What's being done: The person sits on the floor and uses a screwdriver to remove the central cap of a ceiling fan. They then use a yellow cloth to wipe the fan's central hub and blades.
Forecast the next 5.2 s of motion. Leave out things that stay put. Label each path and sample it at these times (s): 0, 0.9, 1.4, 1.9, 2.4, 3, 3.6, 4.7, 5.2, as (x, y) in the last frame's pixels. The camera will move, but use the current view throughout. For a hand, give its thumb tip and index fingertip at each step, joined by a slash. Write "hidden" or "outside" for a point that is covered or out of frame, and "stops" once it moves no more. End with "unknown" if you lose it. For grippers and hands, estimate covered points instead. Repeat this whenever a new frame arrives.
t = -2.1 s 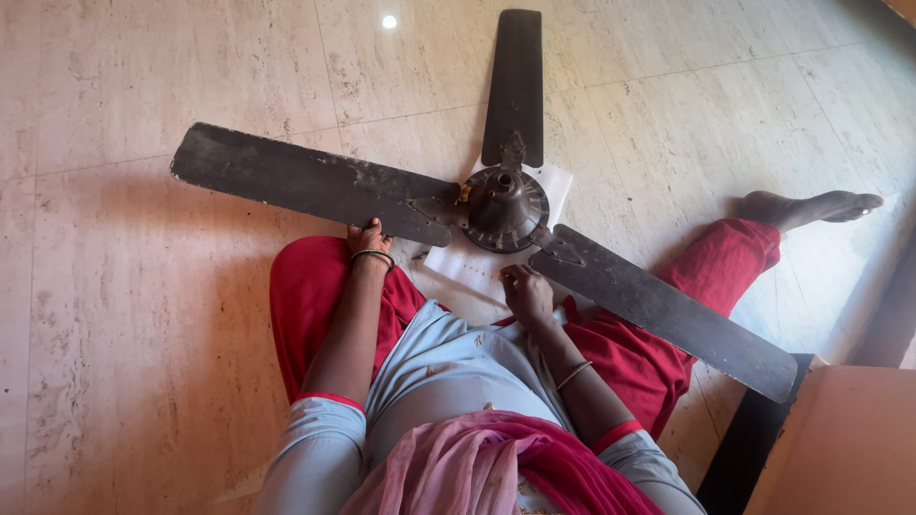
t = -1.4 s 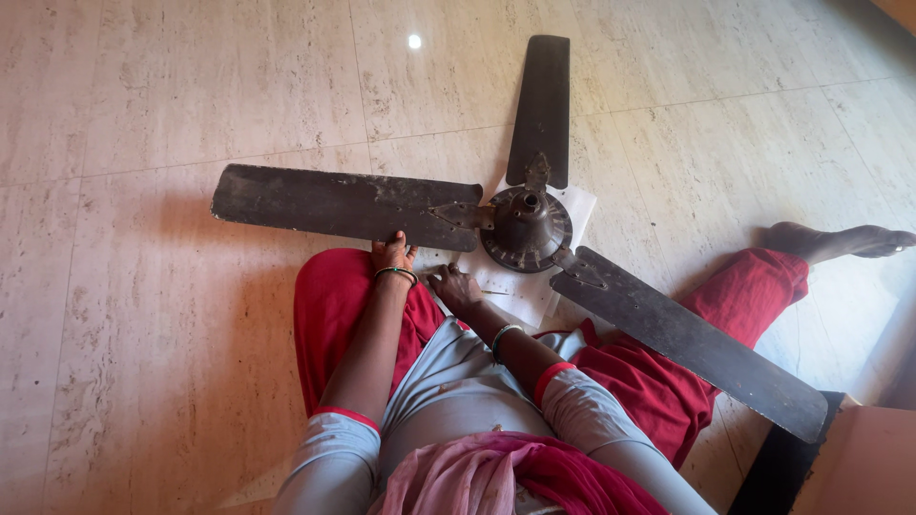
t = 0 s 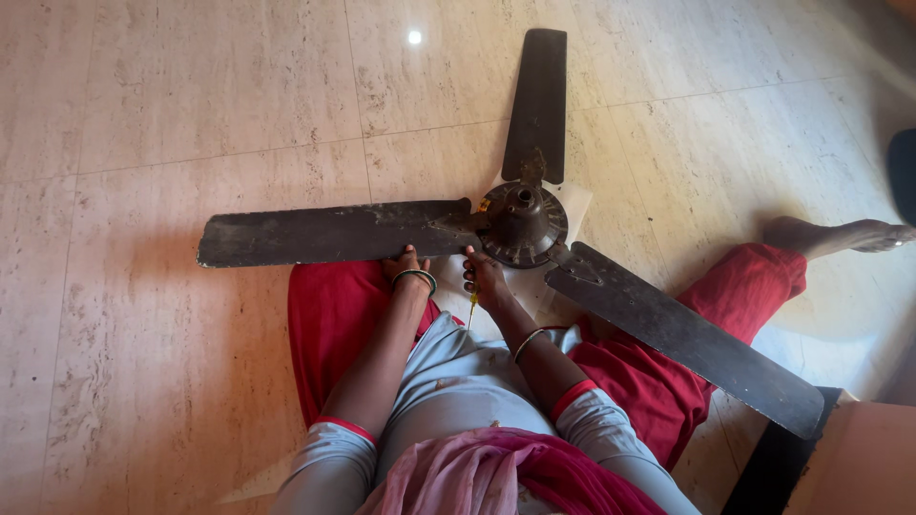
small yellow screwdriver: (474, 299) (470, 305) (492, 314) (473, 303) hidden hidden hidden hidden hidden
left hand: (413, 250)/(396, 245) (400, 267)/(427, 207) (400, 274)/(430, 218) (399, 268)/(429, 212) (396, 270)/(427, 213) (394, 269)/(425, 214) (391, 269)/(416, 211) (396, 270)/(425, 214) (394, 255)/(417, 205)
right hand: (470, 247)/(468, 257) (467, 256)/(471, 265) (510, 260)/(503, 275) (502, 255)/(486, 264) (666, 274)/(681, 289) (656, 341)/(682, 361) (534, 319)/(523, 317) (482, 312)/(482, 308) (484, 315)/(483, 312)

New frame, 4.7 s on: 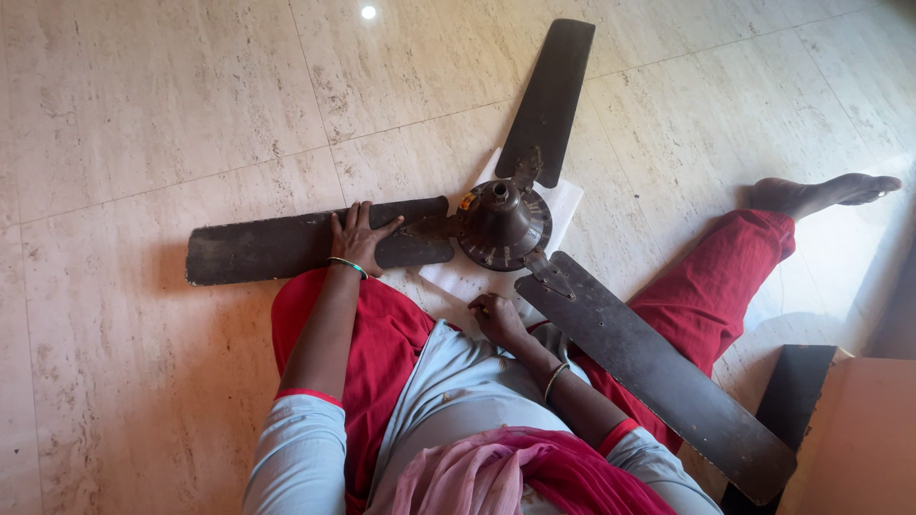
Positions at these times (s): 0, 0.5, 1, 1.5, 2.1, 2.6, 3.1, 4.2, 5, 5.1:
detached dark fan blade: (321, 242) (302, 238) (288, 241) (306, 244) (321, 246) stops
left hand: (377, 277)/(400, 215) (373, 263)/(391, 208) (362, 248)/(387, 207) (373, 276)/(398, 224) (377, 278)/(404, 226) stops
right hand: (473, 310)/(472, 306) (475, 312)/(473, 309) (474, 311)/(473, 306) (474, 288)/(470, 280) (461, 199)/(457, 196) (456, 212)/(452, 204) (455, 211)/(452, 204) (456, 213)/(455, 211) (458, 188)/(457, 187) (458, 189)/(457, 186)

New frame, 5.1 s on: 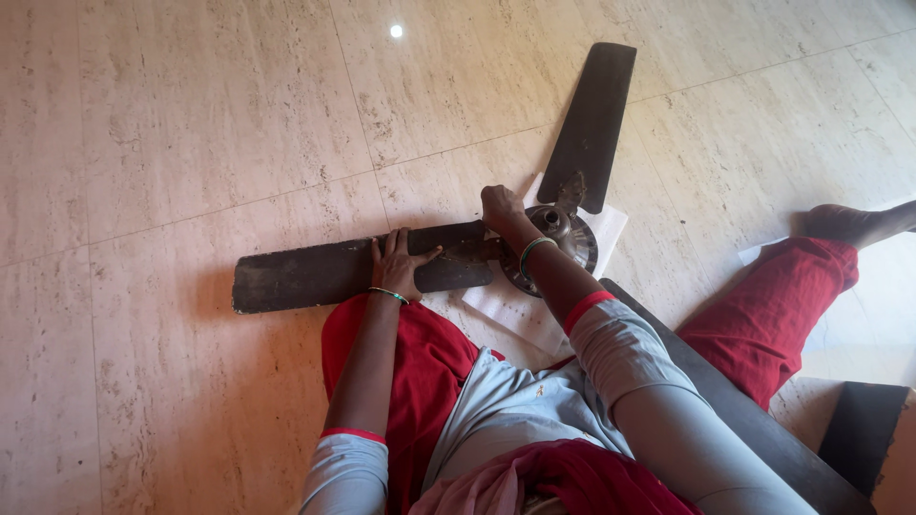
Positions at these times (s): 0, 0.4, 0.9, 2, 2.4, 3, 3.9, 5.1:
right hand: (491, 210)/(490, 207) (486, 213)/(485, 211) (484, 220)/(483, 215) (481, 218)/(479, 213) (509, 217)/(510, 212) (499, 233)/(496, 227) (491, 237)/(494, 235) (495, 243)/(496, 243)

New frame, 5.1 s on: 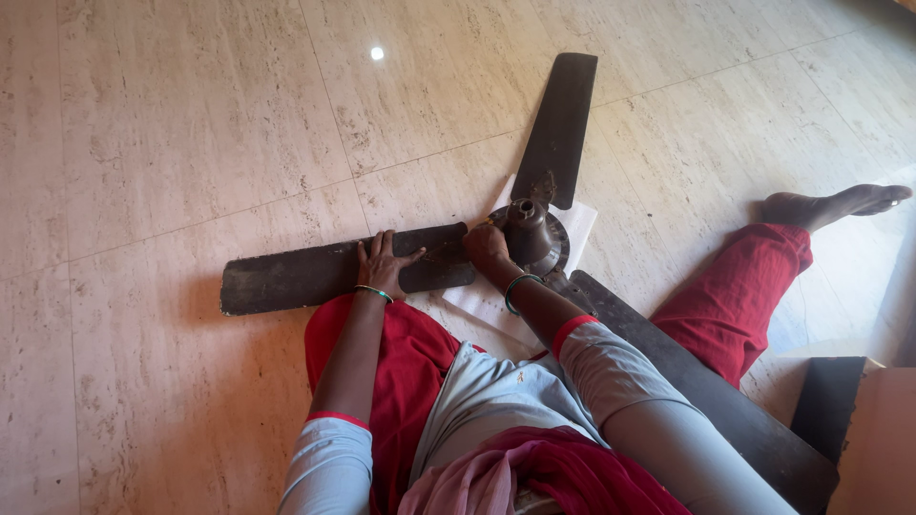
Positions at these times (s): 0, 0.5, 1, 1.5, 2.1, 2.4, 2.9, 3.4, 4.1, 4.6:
small yellow screwdriver: hidden hidden (514, 379) (515, 363) hidden hidden hidden (503, 230) (482, 194) (477, 221)
right hand: (479, 245)/(480, 245) (472, 254)/(476, 254) (497, 359)/(490, 350) (510, 330)/(504, 331) (525, 320)/(522, 308) (520, 325)/(517, 309) (523, 336)/(512, 308) (505, 218)/(500, 205) (482, 177)/(477, 163) (474, 208)/(467, 200)

